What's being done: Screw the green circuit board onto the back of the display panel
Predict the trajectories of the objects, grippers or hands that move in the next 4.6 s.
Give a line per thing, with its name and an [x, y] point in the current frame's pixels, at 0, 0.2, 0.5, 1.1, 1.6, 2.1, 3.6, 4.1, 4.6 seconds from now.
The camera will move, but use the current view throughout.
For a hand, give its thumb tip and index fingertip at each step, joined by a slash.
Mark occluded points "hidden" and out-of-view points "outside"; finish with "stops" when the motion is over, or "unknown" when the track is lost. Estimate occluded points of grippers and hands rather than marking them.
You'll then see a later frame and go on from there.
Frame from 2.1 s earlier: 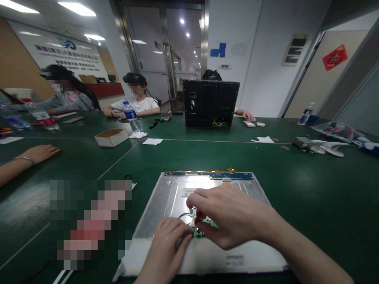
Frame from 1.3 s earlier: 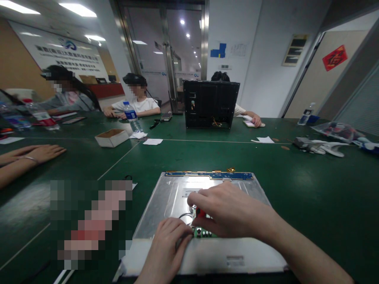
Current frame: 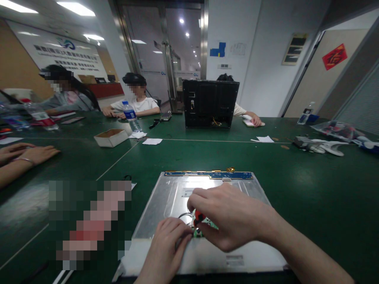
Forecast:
right hand: [155, 232]/[153, 219] [154, 223]/[152, 215] [159, 231]/[153, 220] [157, 223]/[153, 215] [156, 224]/[154, 218] [157, 225]/[152, 217] [159, 226]/[153, 218] [148, 225]/[156, 217] [149, 234]/[152, 221]

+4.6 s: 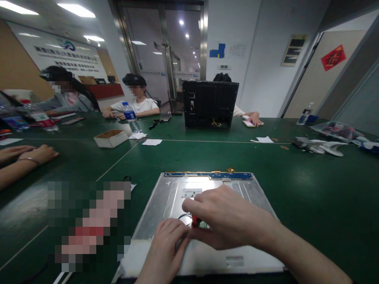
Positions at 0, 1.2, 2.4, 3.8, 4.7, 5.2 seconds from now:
right hand: [148, 234]/[151, 221] [147, 234]/[152, 220] [152, 223]/[150, 216] [145, 235]/[152, 222] [150, 237]/[152, 225] [151, 236]/[151, 224]

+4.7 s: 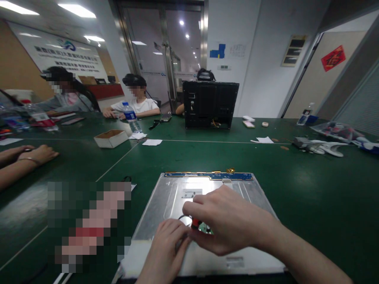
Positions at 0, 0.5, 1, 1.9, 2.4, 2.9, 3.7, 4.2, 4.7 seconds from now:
red and black screwdriver: [195, 222] [195, 223] [196, 220] [199, 216] stops
right hand: [151, 237]/[153, 226] [151, 236]/[152, 225] [148, 233]/[152, 220] [154, 221]/[152, 214] [154, 222]/[152, 214] [152, 220]/[155, 215] [151, 226]/[153, 215] [149, 226]/[152, 213] [148, 226]/[151, 212]

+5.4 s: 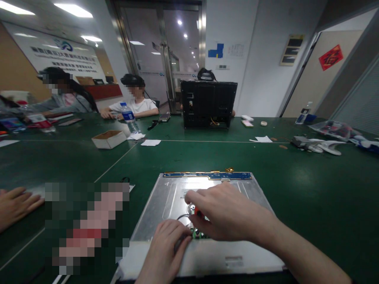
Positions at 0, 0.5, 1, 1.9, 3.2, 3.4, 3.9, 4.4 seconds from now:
right hand: [152, 218]/[151, 211] [144, 225]/[152, 211] [145, 223]/[152, 211] [153, 215]/[151, 209] [154, 217]/[152, 209] [148, 224]/[152, 211] [149, 221]/[153, 211] [156, 215]/[153, 208]

